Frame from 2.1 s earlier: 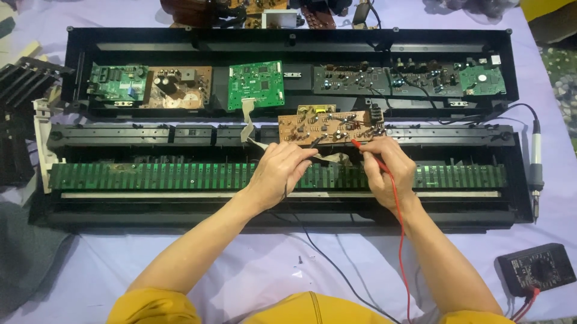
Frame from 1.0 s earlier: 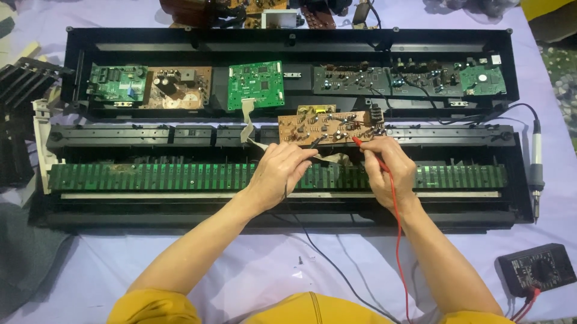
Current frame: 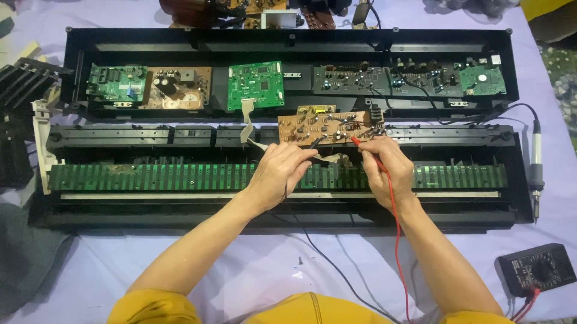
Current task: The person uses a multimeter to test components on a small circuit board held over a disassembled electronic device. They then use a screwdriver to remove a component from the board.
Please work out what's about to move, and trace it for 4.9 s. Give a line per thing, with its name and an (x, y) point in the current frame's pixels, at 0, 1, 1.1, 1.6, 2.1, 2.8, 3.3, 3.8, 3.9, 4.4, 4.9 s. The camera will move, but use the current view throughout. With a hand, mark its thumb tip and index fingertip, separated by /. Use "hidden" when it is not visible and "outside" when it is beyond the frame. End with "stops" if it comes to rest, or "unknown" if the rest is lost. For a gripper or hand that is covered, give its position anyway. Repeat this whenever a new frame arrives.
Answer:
red multimeter probe: (366, 150) (366, 151) (368, 152) (368, 154) (368, 153) (368, 153) (382, 153) (383, 159) (385, 159) (386, 158) (398, 161)
right hand: (364, 148)/(359, 145) (365, 147)/(359, 145) (367, 148)/(361, 147) (368, 149)/(361, 148) (370, 148)/(362, 146) (367, 148)/(361, 146) (385, 147)/(379, 150) (384, 148)/(379, 152) (385, 147)/(380, 150) (386, 146)/(382, 150) (386, 143)/(382, 144)

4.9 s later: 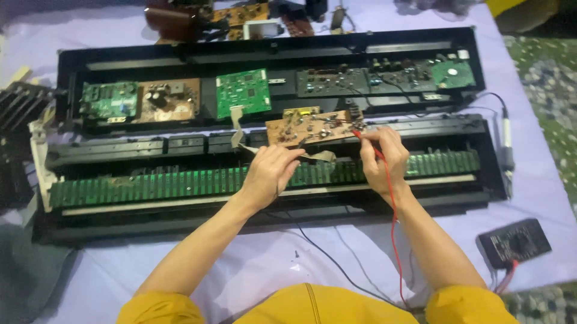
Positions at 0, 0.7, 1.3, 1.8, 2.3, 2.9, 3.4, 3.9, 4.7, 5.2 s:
red multimeter probe: (369, 144) (547, 197) (523, 208) (507, 226) stops
black multimeter probe: (297, 148) (413, 208) (440, 237) (428, 241) stops
soldering iron: (508, 149) (508, 149) (508, 149) (508, 150) (521, 156) (502, 154) (523, 177) (512, 159) stops
left hand: (299, 160)/(304, 151) (403, 217)/(419, 206) (434, 235)/(439, 230) (371, 232)/(380, 223) outside outside (328, 309)/(335, 292) (347, 267)/(353, 236) (370, 259)/(380, 226) (394, 262)/(394, 216)
right hand: (366, 135)/(362, 137) (521, 202)/(523, 179) (511, 201)/(514, 186) (501, 158)/(505, 159) (521, 157)/(527, 160) (504, 147)/(508, 145) (521, 172)/(535, 163) (513, 164)/(523, 161) (416, 232)/(416, 225) (404, 219)/(424, 209)

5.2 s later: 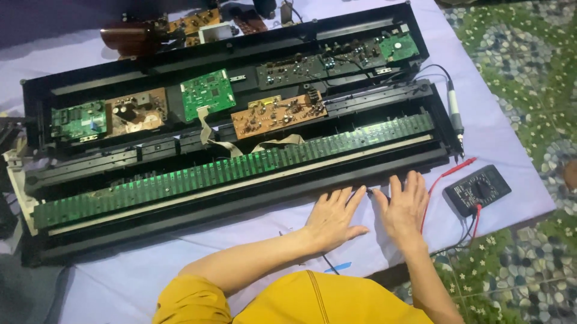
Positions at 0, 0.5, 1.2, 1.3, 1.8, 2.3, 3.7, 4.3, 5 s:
left hand: (367, 231)/(361, 189) (371, 230)/(365, 188) (354, 229)/(350, 192) (354, 229)/(350, 192) (357, 231)/(353, 195) (352, 229)/(348, 194) stops
right hand: (373, 191)/(390, 179) (401, 183)/(418, 175) (465, 157)/(462, 145) (466, 154)/(463, 145) (475, 155)/(471, 143) (459, 141)/(454, 127) (464, 152)/(454, 132) (461, 160)/(453, 141) (451, 139)/(450, 131)

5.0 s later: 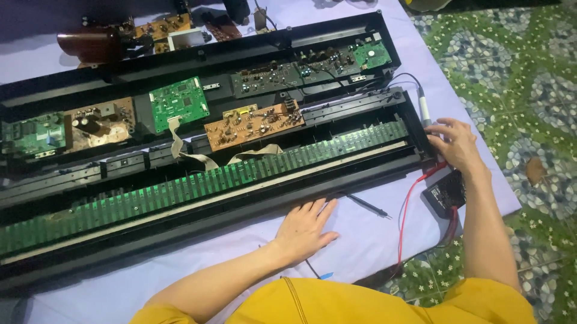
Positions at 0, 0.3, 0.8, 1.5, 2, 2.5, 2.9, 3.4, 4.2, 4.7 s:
metal screwdriver: hidden hidden hidden (455, 117) (339, 120) (311, 108) (304, 119) (295, 122) (266, 129) (263, 131)
left hand: (337, 233)/(332, 199) (337, 233)/(332, 200) (335, 237)/(332, 203) (339, 240)/(334, 206) (255, 157)/(250, 142) (234, 148)/(217, 111) (227, 143)/(220, 118) (227, 144)/(220, 118) (255, 178)/(238, 159) (254, 177)/(238, 160)
right hand: (427, 139)/(426, 132) (422, 133)/(427, 131) (427, 133)/(429, 126) (461, 89)/(458, 85) (351, 137)/(336, 106) (325, 117)/(318, 106) (318, 117)/(319, 104) (308, 107)/(306, 99) (270, 107)/(269, 106) (263, 116)/(261, 115)

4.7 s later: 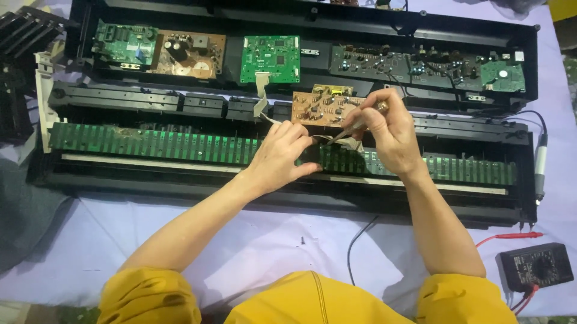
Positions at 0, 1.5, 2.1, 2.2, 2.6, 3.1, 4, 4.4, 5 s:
metal screwdriver: (357, 124) (324, 130) (315, 127) hidden hidden hidden hidden (342, 126) (324, 122)
left hand: (320, 167)/(311, 144) (315, 152)/(315, 149) (318, 157)/(315, 144) (318, 157)/(316, 145) (317, 155)/(315, 149) (320, 150)/(315, 148) (332, 144)/(333, 145) (340, 148)/(335, 142) (332, 149)/(328, 143)
right hand: (365, 108)/(361, 106) (330, 89)/(311, 119) (326, 94)/(322, 140) (327, 94)/(321, 139) (334, 101)/(312, 127) (327, 99)/(312, 113) (322, 91)/(319, 106) (324, 128)/(342, 118) (322, 113)/(328, 109)

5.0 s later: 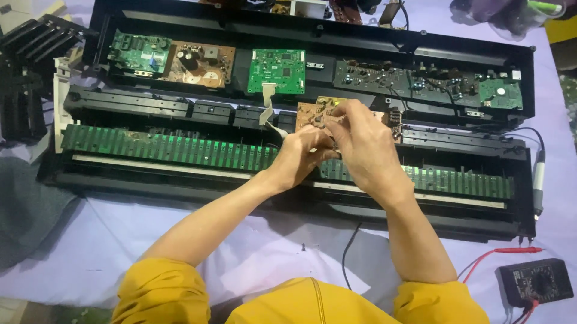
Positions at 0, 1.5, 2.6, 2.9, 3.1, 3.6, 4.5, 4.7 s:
metal screwdriver: (330, 129) (336, 136) (331, 134) (333, 143) (331, 137) (333, 135) (327, 136) (331, 138)
left hand: (336, 156)/(333, 150) (322, 161)/(326, 157) stops
right hand: (328, 120)/(333, 116) (331, 134)/(331, 119) (328, 128)/(326, 111) (335, 127)/(327, 118) (325, 129)/(328, 115) (327, 127)/(330, 113) (330, 138)/(317, 123) (325, 130)/(333, 119)

